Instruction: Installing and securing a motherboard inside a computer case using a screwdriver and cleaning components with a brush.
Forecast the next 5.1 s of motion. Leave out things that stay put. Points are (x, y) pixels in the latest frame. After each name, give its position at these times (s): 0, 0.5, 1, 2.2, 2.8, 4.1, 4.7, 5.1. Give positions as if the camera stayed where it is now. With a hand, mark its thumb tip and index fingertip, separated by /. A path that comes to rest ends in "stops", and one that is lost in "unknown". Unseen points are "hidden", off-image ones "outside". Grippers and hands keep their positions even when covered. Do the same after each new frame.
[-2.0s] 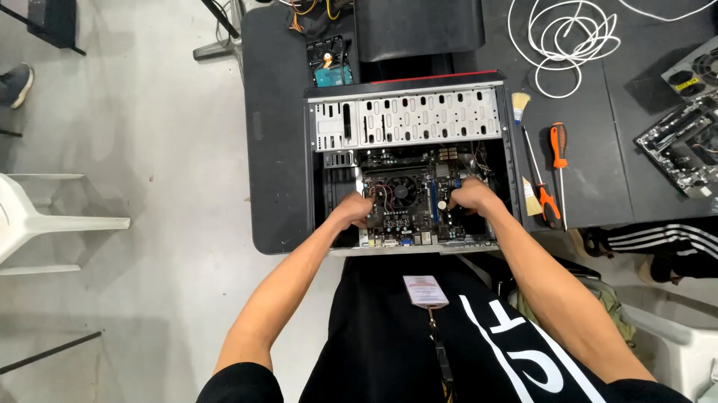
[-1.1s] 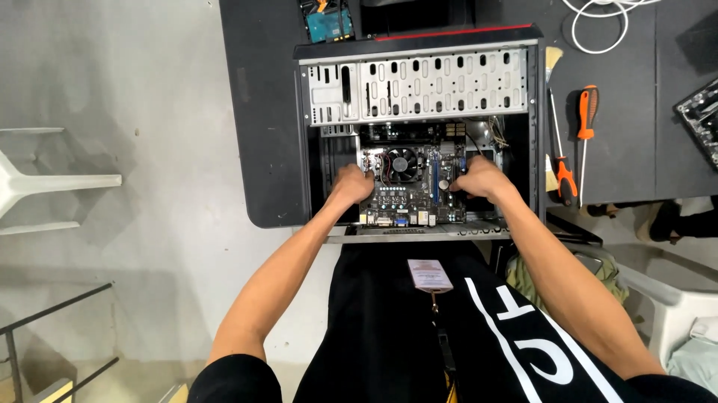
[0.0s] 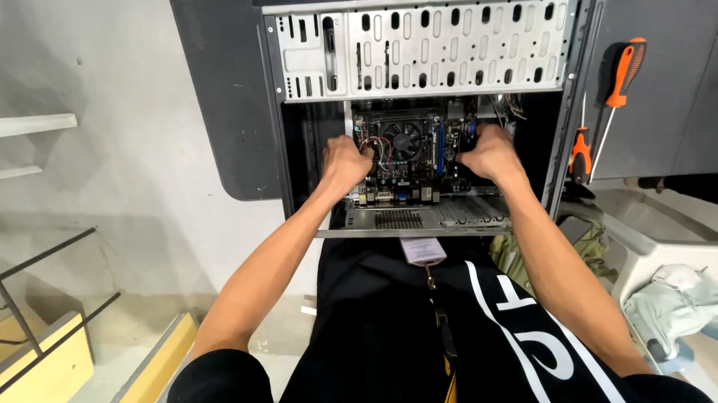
black motherboard with CPU fan: (415, 156) (414, 153) (412, 157) (408, 159) (419, 160) (412, 165) (412, 177) (405, 154)
large orange and black screwdriver: (582, 132) (582, 132) (582, 132) (582, 132) (582, 132) (582, 132) (582, 117) (601, 105)
left hand: (370, 157)/(358, 165) (368, 151)/(354, 156) (365, 151)/(352, 156) (358, 153)/(338, 134) (450, 137)/(437, 103) (441, 120)/(431, 99) (448, 131)/(436, 111) outside
right hand: (461, 159)/(480, 137) (458, 160)/(479, 137) (458, 162)/(478, 139) (451, 164)/(482, 138) (492, 107)/(494, 109) (551, 197)/(568, 175) (579, 122)/(603, 115) (588, 119)/(596, 111)

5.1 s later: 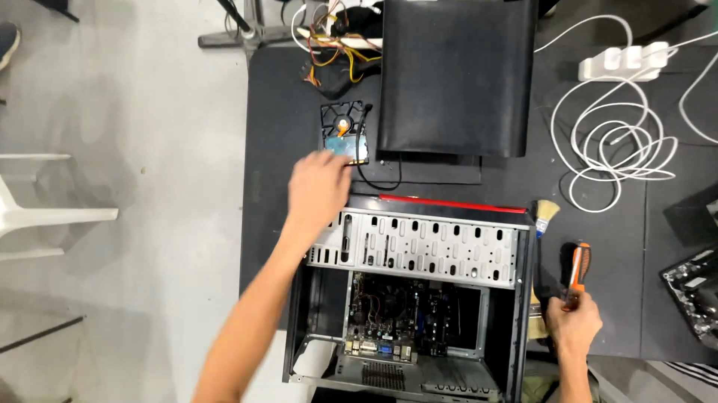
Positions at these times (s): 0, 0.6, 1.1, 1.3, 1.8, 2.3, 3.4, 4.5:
large orange and black screwdriver: (570, 291) (562, 294) (553, 300) (551, 301) (553, 301) (600, 325) outside hidden
small metal screw: hidden hidden hidden hidden hidden hidden (421, 321) (382, 304)
left hand: (347, 169)/(348, 162) (365, 158)/(379, 160) (365, 160)/(391, 159) (369, 159)/(388, 159) (385, 169)/(382, 166) (374, 175)/(376, 177) (417, 324)/(419, 314) (373, 301)/(385, 298)
right hand: (561, 302)/(567, 295) (557, 309)/(555, 295) (549, 310)/(548, 298) (548, 311)/(547, 298) (550, 311)/(546, 298) (594, 338)/(600, 332) outside unknown

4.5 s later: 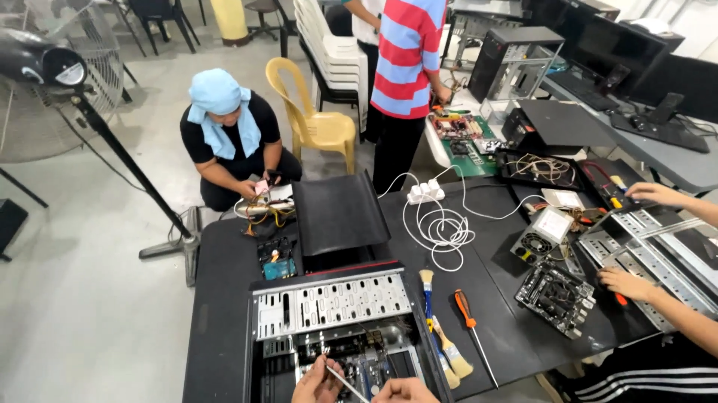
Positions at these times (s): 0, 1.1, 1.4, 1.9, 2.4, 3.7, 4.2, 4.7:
large orange and black screwdriver: hidden outside outside (439, 392) (439, 386) (439, 388) (422, 355) (373, 381)
small metal screw: (324, 362) (330, 381) (329, 382) (343, 374) (336, 360) (330, 345) (334, 353) (307, 402)
left hand: (316, 359)/(325, 357) (326, 383)/(331, 381) (333, 385)/(338, 383) (347, 379)/(345, 377) (330, 362)/(344, 359) (328, 356)/(340, 345) (247, 373)/(256, 366) (298, 363)/(307, 351)

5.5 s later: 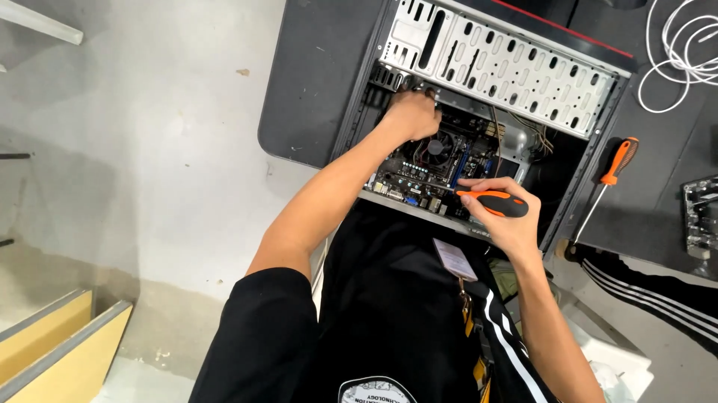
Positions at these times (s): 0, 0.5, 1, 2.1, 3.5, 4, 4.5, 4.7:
large orange and black screwdriver: (462, 193) (444, 188) (435, 187) (401, 174) (389, 176) hidden hidden hidden
left hand: (435, 116)/(426, 112) (434, 119)/(428, 116) (432, 119)/(424, 120) (385, 189)/(392, 171) (395, 192)/(405, 167) (382, 180)/(391, 189) (376, 178)/(380, 188) (376, 181)/(382, 190)
right hand: (457, 194)/(470, 188) (440, 191)/(447, 183) (429, 190)/(435, 182) (379, 185)/(410, 178) (380, 191)/(407, 166) (384, 193)/(398, 178) (381, 193)/(394, 176) (378, 187)/(396, 182)

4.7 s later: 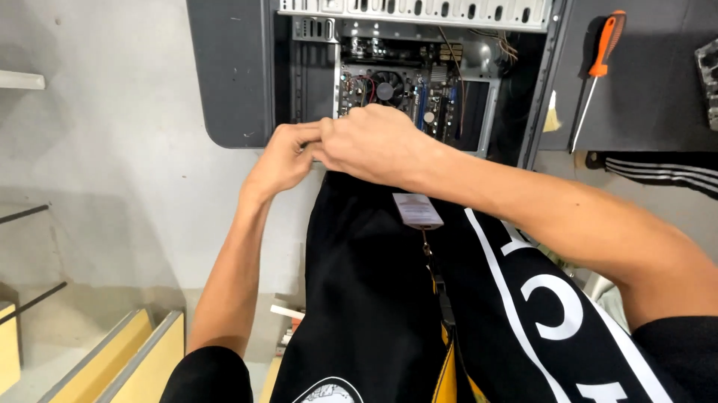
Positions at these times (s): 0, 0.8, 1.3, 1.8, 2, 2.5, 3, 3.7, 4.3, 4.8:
large orange and black screwdriver: hidden hidden hidden hidden hidden (392, 98) (626, 127) (709, 70) (581, 17) (582, 1)
left hand: (329, 147)/(336, 155) (312, 152)/(311, 157) (308, 151)/(313, 157) (310, 153)/(324, 150) (310, 153)/(330, 142) (317, 118)/(332, 101) (345, 126)/(325, 109) (355, 120)/(331, 118) outside outside
right hand: (320, 154)/(340, 143) (325, 146)/(323, 143) (327, 144)/(328, 143) (311, 154)/(315, 139) (321, 147)/(327, 146) (404, 115)/(411, 99) (704, 166)/(670, 154) (701, 130)/(676, 111) (566, 58)/(591, 42) (552, 45)/(581, 33)

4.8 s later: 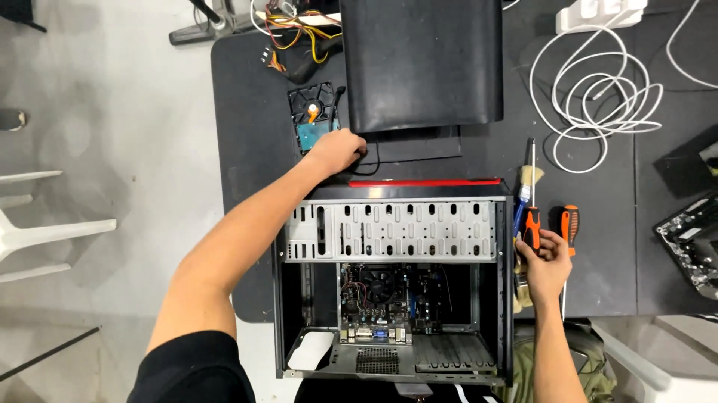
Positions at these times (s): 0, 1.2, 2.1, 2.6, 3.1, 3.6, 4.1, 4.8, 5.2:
large orange and black screwdriver: (533, 209) (649, 289) outside outside outside outside (426, 376) (364, 301) (358, 296)
small metal screw: hidden (336, 163) (407, 398) (401, 378) (369, 335) (353, 327) (327, 341) hidden hidden
left hand: (353, 155)/(360, 152) (333, 169)/(331, 169) (404, 402)/(411, 391) (394, 381)/(406, 372) (363, 340)/(376, 328) (344, 337)/(357, 314) (359, 373)/(371, 356) (262, 333)/(261, 326) (263, 330)/(261, 325)
right hand: (514, 243)/(539, 232) (705, 356)/(688, 327) outside outside outside outside (466, 398)/(470, 386) (368, 298)/(378, 288) (360, 293)/(371, 283)

